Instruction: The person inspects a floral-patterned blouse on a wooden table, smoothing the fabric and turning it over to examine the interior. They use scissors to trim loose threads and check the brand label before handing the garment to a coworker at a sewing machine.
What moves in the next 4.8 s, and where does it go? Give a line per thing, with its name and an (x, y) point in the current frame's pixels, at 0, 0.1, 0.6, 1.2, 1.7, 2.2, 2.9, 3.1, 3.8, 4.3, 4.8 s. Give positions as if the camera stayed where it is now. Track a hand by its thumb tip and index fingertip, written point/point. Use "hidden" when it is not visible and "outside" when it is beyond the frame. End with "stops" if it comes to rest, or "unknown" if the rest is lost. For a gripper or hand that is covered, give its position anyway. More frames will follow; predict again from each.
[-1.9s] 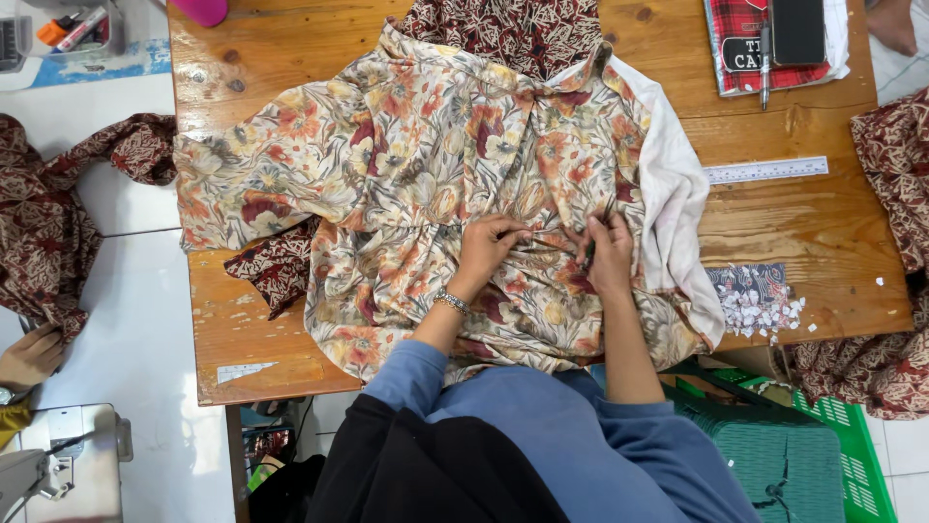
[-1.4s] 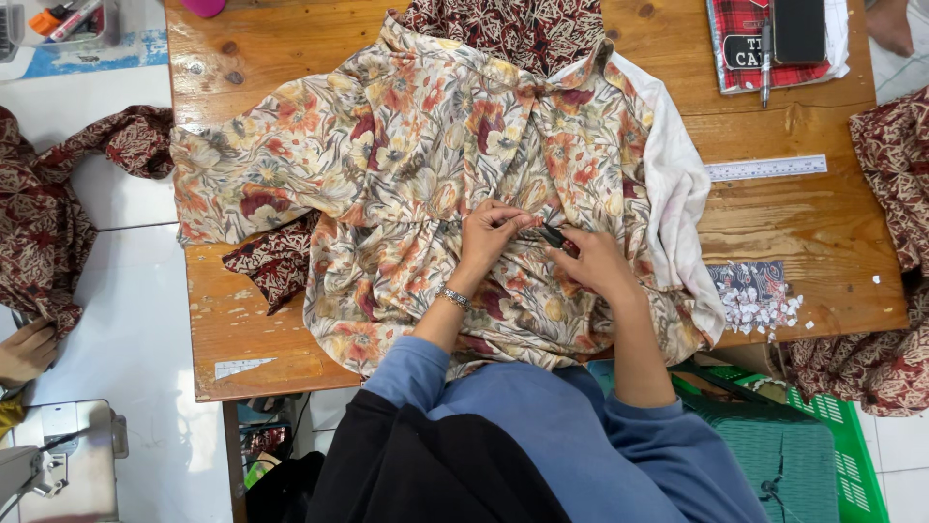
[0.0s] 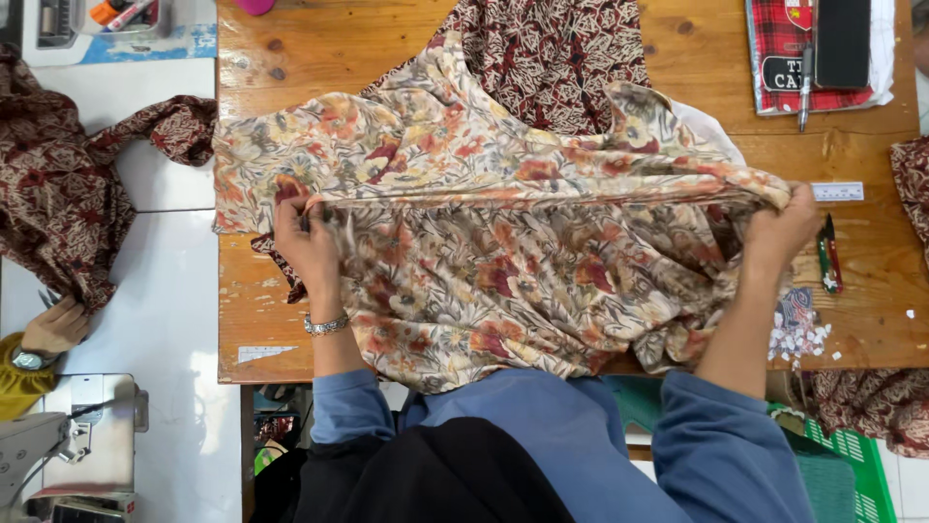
floral blouse: (515, 225) (525, 221) (527, 226) (523, 227) (536, 226) (549, 236) (614, 517) outside (482, 449) (450, 251) (496, 197)
left hand: (320, 198)/(313, 202) (325, 193)/(317, 199) (381, 207)/(351, 208) (361, 198)/(358, 204) (378, 212)/(379, 228) (522, 334)/(526, 318) (447, 438)/(453, 433) outside (201, 478)/(218, 455) (413, 287)/(387, 244) (440, 181)/(430, 138)
right hand: (777, 195)/(778, 176) (791, 194)/(788, 173) (649, 211)/(679, 205) (707, 183)/(714, 186) (729, 194)/(729, 206) (714, 249)/(652, 223) outside outside (718, 435)/(745, 406) (558, 290)/(579, 245) (808, 177)/(834, 161)

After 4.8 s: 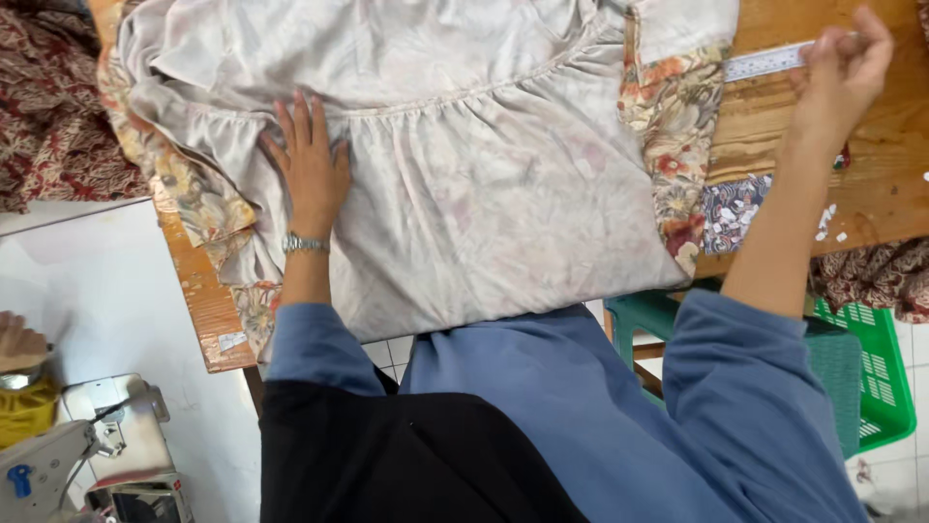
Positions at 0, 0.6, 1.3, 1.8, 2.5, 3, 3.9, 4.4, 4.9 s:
floral blouse: (436, 138) (424, 175) (415, 199) (413, 199) (442, 188) (447, 175) (391, 135) (378, 124) (378, 117)
left hand: (355, 135)/(325, 83) (386, 281)/(359, 254) (547, 276)/(546, 234) (589, 294)/(583, 206) (586, 294)/(577, 205) (520, 290)/(508, 240) (225, 284)/(208, 272) (538, 227)/(546, 205) (537, 186)/(545, 181)
right hand: (806, 30)/outside (751, 205)/(750, 212) (586, 245)/(588, 231) (571, 243)/(586, 225) (572, 239)/(586, 224) (645, 219)/(675, 197) (727, 157)/(740, 145) (563, 192)/(571, 180) (578, 216)/(581, 206)

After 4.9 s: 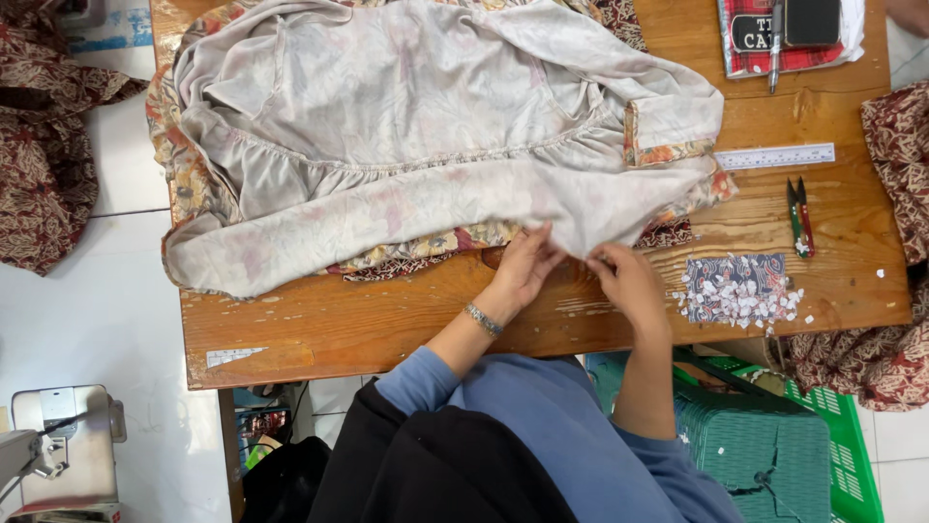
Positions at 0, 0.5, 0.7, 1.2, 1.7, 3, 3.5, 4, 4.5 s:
floral blouse: (428, 145) (435, 134) (435, 131) (437, 123) (441, 149) (462, 179) (475, 175) (463, 172) (462, 179)
left hand: (562, 223)/(567, 221) (479, 221)/(477, 212) (440, 159)/(445, 151) (426, 179)/(436, 167) (421, 188)/(415, 202) (321, 196)/(307, 203) (312, 203)/(307, 193) (277, 219)/(276, 214) (316, 251)/(284, 221)
right hand: (594, 256)/(596, 248) (549, 143)/(542, 131) (557, 136)/(559, 136) (587, 151)/(588, 157) (618, 157)/(639, 149) (726, 133)/(742, 129) (714, 111)/(729, 118) (682, 121)/(692, 106) (624, 169)/(639, 153)

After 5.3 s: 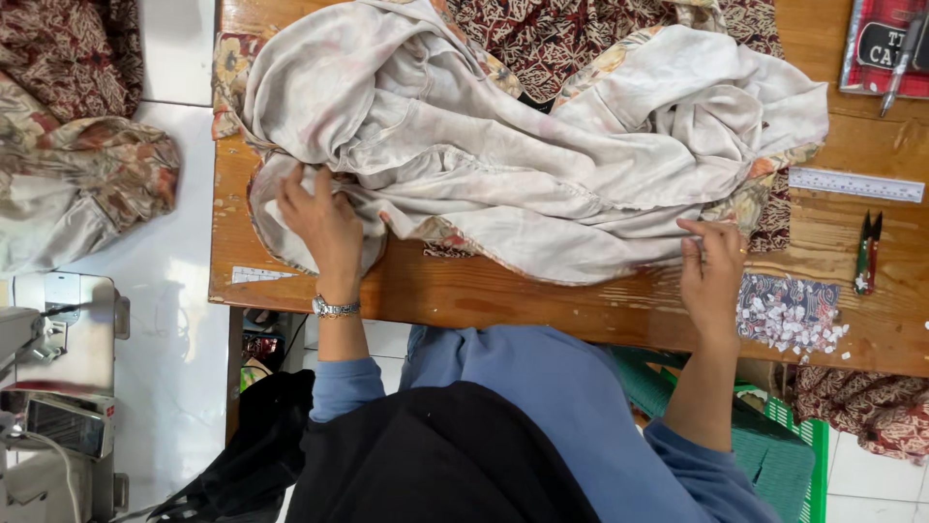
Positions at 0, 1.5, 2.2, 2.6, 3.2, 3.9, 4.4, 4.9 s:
floral blouse: (523, 160) (533, 183) stops
left hand: (338, 198)/(337, 171) (458, 260)/(471, 255) (451, 275)/(477, 298) (462, 278)/(497, 287) (395, 256)/(422, 251) (362, 264)/(387, 241) (388, 264)/(416, 253) (406, 264)/(445, 250)
right hand: (700, 240)/(699, 227) (768, 257)/(768, 266) (575, 283)/(559, 274) (611, 279)/(595, 277) (737, 259)/(730, 248) (807, 284)/(802, 252) (847, 264)/(849, 245) (755, 247)/(774, 212)

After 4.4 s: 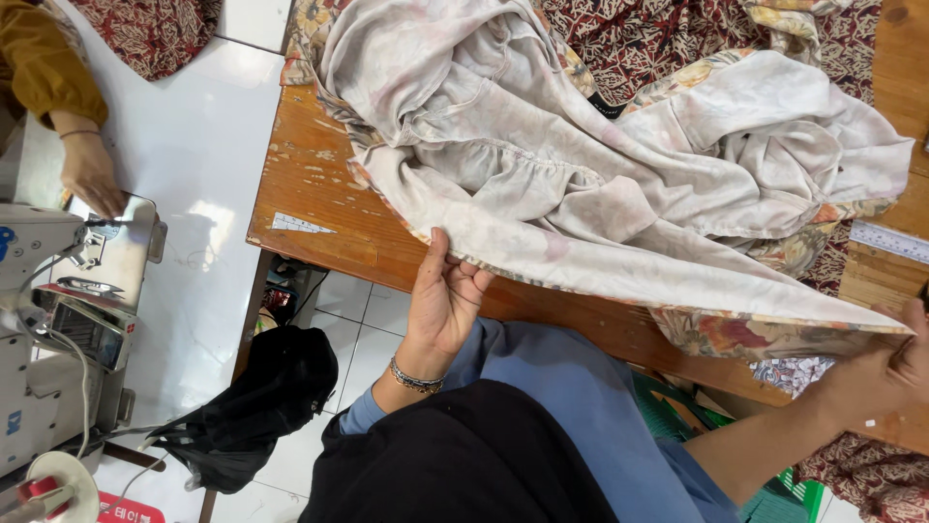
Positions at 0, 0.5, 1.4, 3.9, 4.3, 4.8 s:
floral blouse: (595, 189) (598, 183) (597, 177) (577, 189) (632, 183) (627, 187)
left hand: (431, 233)/(460, 227) (450, 235)/(490, 229) (471, 238)/(495, 245) (382, 234)/(406, 200) (500, 244)/(541, 221) (501, 224)/(542, 217)
right hand: (902, 324)/(909, 304) (805, 289)/(835, 256) (694, 299)/(691, 309) unknown

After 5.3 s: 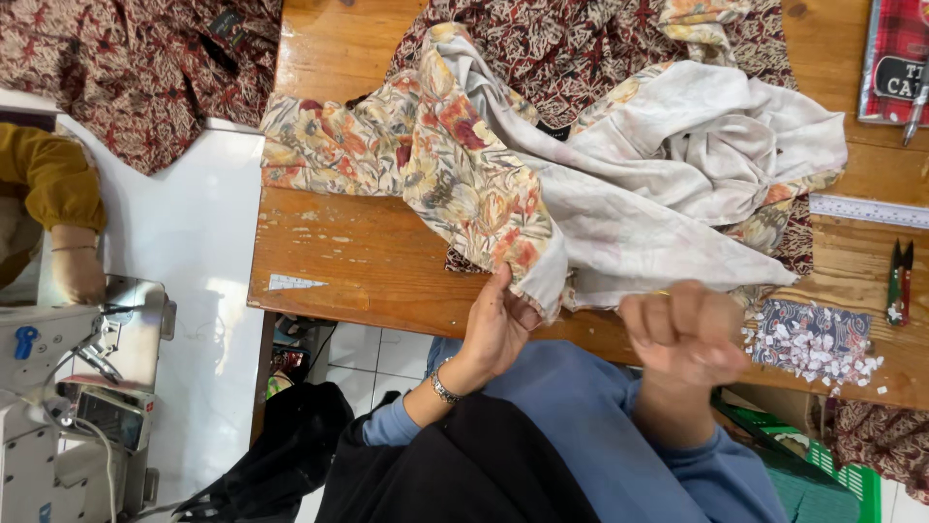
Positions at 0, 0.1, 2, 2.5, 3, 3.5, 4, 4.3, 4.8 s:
floral blouse: (588, 196) (585, 198) (582, 195) (575, 198) (504, 229) (540, 223) (594, 221) (546, 210) (571, 213)
left hand: (504, 271)/(536, 258) (504, 268)/(536, 256) (503, 278)/(523, 297) (469, 265)/(480, 252) (141, 219)/(115, 213) (555, 266)/(570, 253) (562, 338)/(570, 326) (512, 266)/(539, 266) (475, 246)/(512, 239)
right hand: (650, 339)/(661, 344) (612, 341)/(628, 338) (747, 510)/(749, 517) (559, 420)/(540, 395) (809, 332)/(813, 319) (717, 317)/(724, 302) (647, 318)/(661, 328) (647, 298)/(660, 307) (658, 295)/(640, 260)

